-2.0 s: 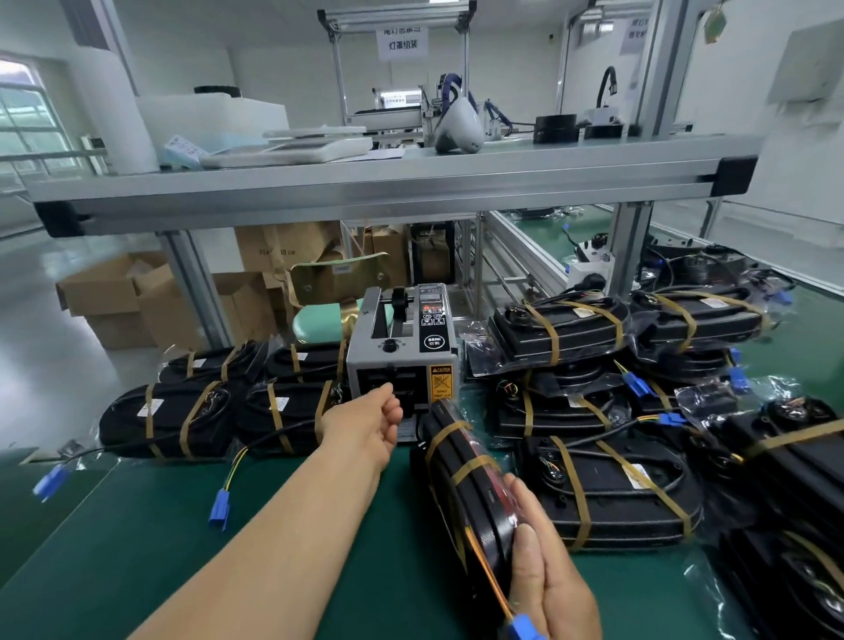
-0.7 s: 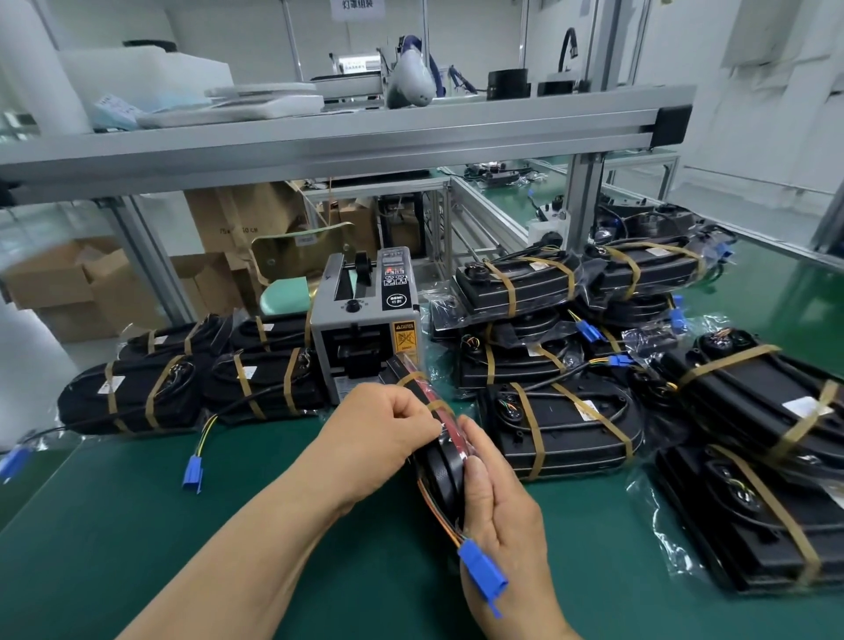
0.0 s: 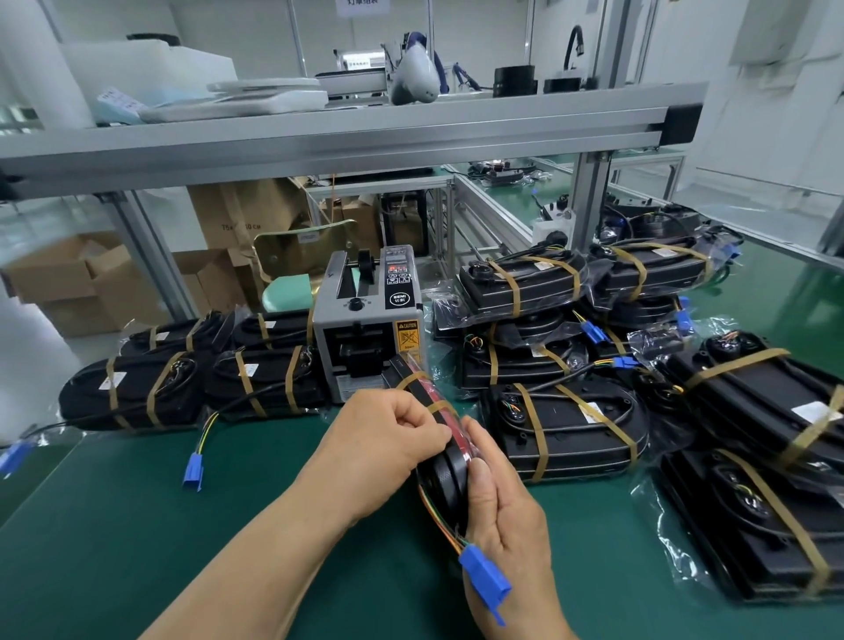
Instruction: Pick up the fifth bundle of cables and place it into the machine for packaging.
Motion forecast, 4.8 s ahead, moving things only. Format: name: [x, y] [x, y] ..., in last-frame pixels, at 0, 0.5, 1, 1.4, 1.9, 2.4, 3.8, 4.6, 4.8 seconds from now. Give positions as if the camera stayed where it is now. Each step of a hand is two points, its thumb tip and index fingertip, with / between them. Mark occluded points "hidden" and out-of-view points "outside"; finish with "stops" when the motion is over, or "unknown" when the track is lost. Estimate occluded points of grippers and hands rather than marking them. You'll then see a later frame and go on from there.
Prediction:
black taped lamp unit with cable and blue connector: [439, 445] [441, 449] [441, 457] [440, 456] [441, 453] [438, 453] [439, 454] [426, 397] [453, 408]
left hand: [452, 424]/[440, 437] [452, 429]/[429, 420] [452, 450]/[421, 444] [350, 352]/[357, 359] [357, 343]/[352, 346] [407, 351]/[400, 357] [418, 362]/[409, 365] [433, 405]/[447, 398] [346, 342]/[356, 344]
right hand: [472, 465]/[460, 416] [475, 462]/[465, 418] [396, 379]/[403, 373] [398, 374]/[412, 348] [397, 374]/[415, 344] [397, 382]/[402, 364] [388, 387]/[398, 359] [396, 428]/[429, 336] [411, 434]/[452, 333]

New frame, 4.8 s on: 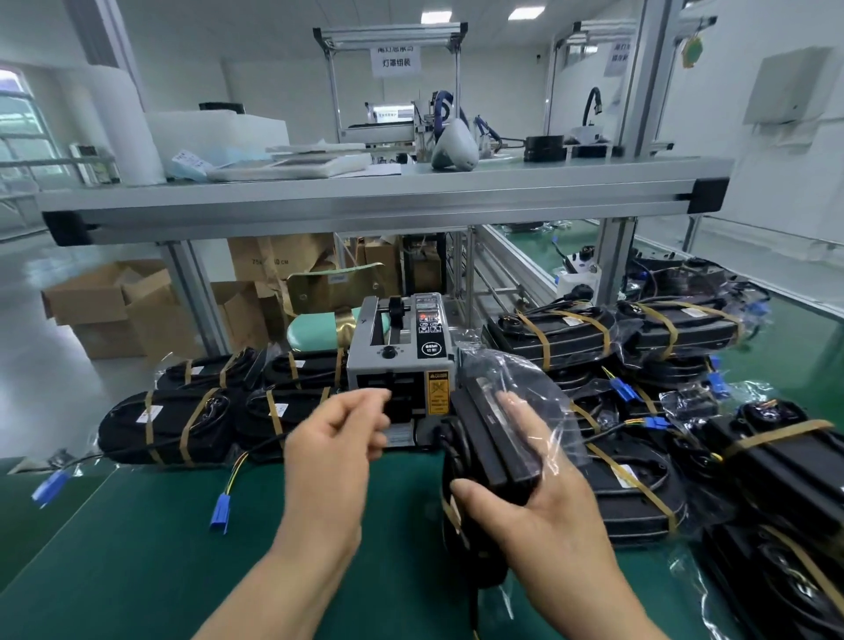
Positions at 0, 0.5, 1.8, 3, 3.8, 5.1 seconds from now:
black taped lamp unit with cable and blue connector: [491, 468] [489, 469] [477, 470] [473, 478] [460, 509] [479, 506]
left hand: [387, 396]/[396, 398] [391, 391]/[392, 400] [474, 420]/[460, 433] [485, 451]/[442, 423] [464, 512]/[451, 438] [387, 388]/[395, 396]
right hand: [447, 493]/[490, 392] [449, 498]/[491, 391] [437, 519]/[473, 405] [440, 536]/[469, 408] [469, 610]/[486, 477] [494, 552]/[529, 565]

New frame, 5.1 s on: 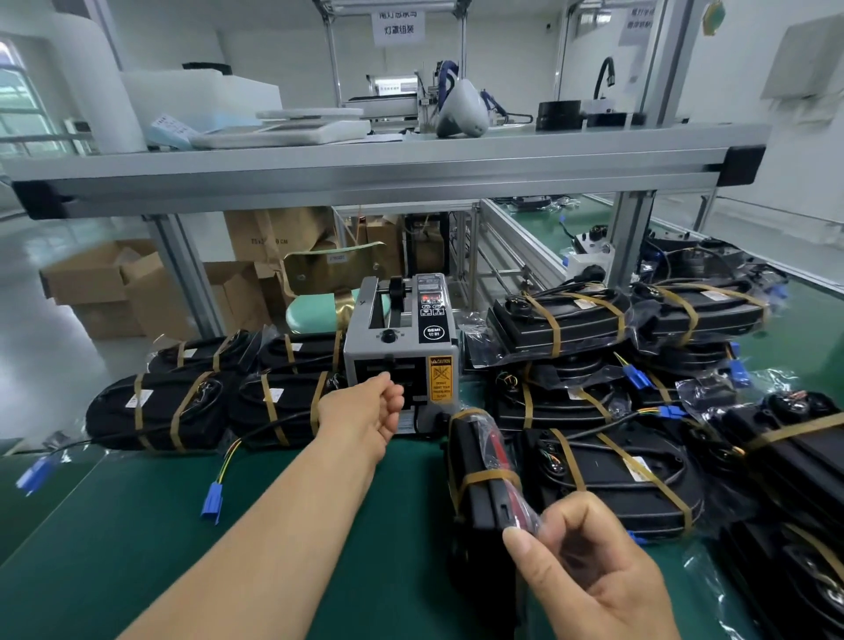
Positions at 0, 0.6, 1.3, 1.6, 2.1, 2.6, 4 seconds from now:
black taped lamp unit with cable and blue connector: [485, 508] [493, 513] [491, 533] [488, 535] [486, 532] [496, 526] [496, 514]
left hand: [387, 374]/[396, 383] [465, 459]/[457, 476] [505, 502]/[490, 513] [502, 504]/[486, 515] [497, 486]/[474, 488] [522, 568]/[495, 516] [390, 374]/[389, 378]
right hand: [503, 560]/[541, 573] [505, 541]/[549, 572] [497, 551]/[528, 559] [501, 560]/[525, 561] [499, 559]/[524, 563] [542, 506]/[542, 510] [490, 399]/[507, 427]

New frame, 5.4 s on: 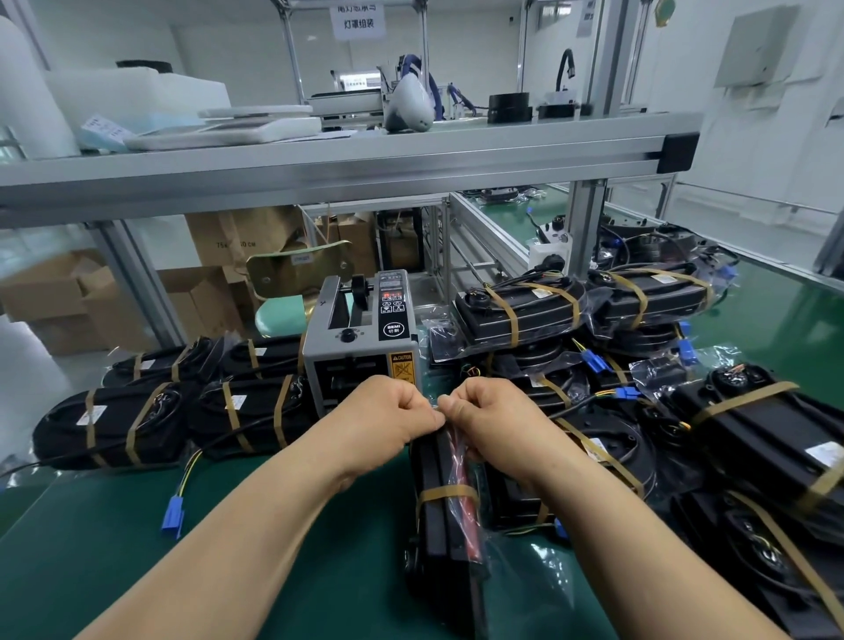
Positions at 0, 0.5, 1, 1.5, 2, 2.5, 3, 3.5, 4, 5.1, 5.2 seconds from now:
black taped lamp unit with cable and blue connector: [448, 515] [444, 512] [458, 526] [491, 530] [314, 552] [121, 331] [241, 308] [258, 315] [256, 317] [262, 331] [260, 334]
left hand: [446, 412]/[425, 425] [438, 400]/[423, 417] [463, 469]/[426, 436] [402, 523]/[404, 500] [206, 532]/[264, 500] [35, 344]/[93, 350] [200, 306]/[221, 317] [216, 313]/[234, 323] [210, 316]/[225, 323] [237, 330]/[234, 340] [235, 336]/[234, 345]
right hand: [437, 395]/[448, 420] [436, 393]/[443, 419] [407, 425]/[446, 432] [449, 492]/[467, 435] [314, 503]/[264, 458] [182, 374]/[248, 319] [227, 333]/[298, 304] [247, 342]/[306, 316] [253, 351]/[304, 324] [242, 380]/[291, 330] [243, 380]/[289, 329]

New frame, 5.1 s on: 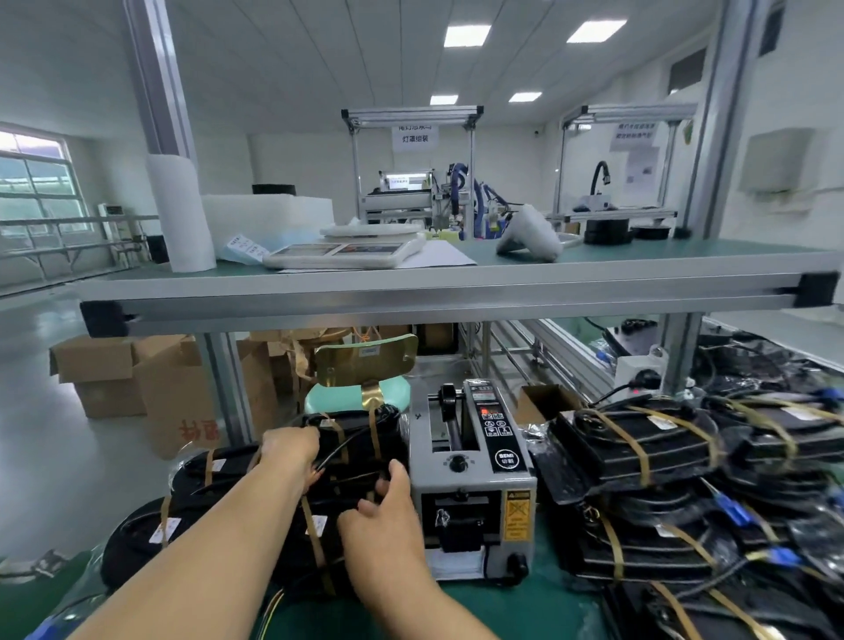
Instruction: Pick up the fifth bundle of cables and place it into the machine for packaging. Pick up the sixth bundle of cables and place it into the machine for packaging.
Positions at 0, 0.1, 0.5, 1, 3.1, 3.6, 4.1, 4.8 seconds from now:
left hand: [318, 436]/[312, 445] [316, 442]/[311, 451] [337, 396]/[308, 389] outside outside outside outside outside
right hand: [346, 514]/[391, 450] [350, 515]/[391, 450] [477, 512]/[473, 450] outside outside outside outside outside

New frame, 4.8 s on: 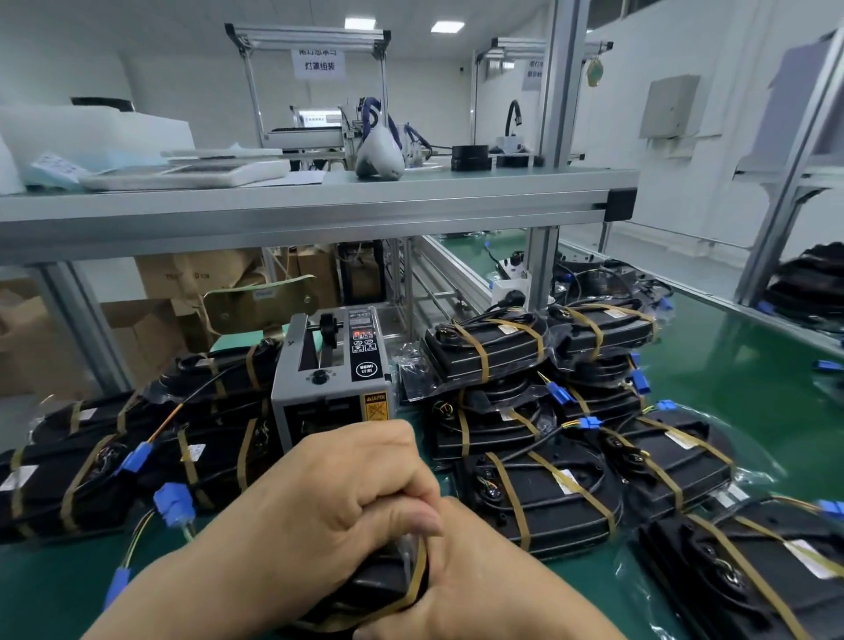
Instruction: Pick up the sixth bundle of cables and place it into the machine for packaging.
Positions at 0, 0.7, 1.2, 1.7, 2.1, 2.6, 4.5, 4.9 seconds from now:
black taped lamp unit with cable and blue connector: [369, 581] [430, 498] [427, 499] [406, 513] [405, 516] [409, 518] [404, 537] [419, 539]
left hand: [449, 509]/[434, 520] [304, 446]/[313, 450] [329, 417]/[327, 422] [350, 464]/[343, 490] [377, 465]/[368, 491] [379, 464]/[374, 488] [419, 623]/outside unknown
right hand: [345, 595]/[332, 524] [391, 519]/[428, 433] [387, 537]/[433, 461] [372, 582]/[403, 484] [372, 578]/[400, 484] [375, 578]/[400, 484] [408, 625]/[406, 550] unknown

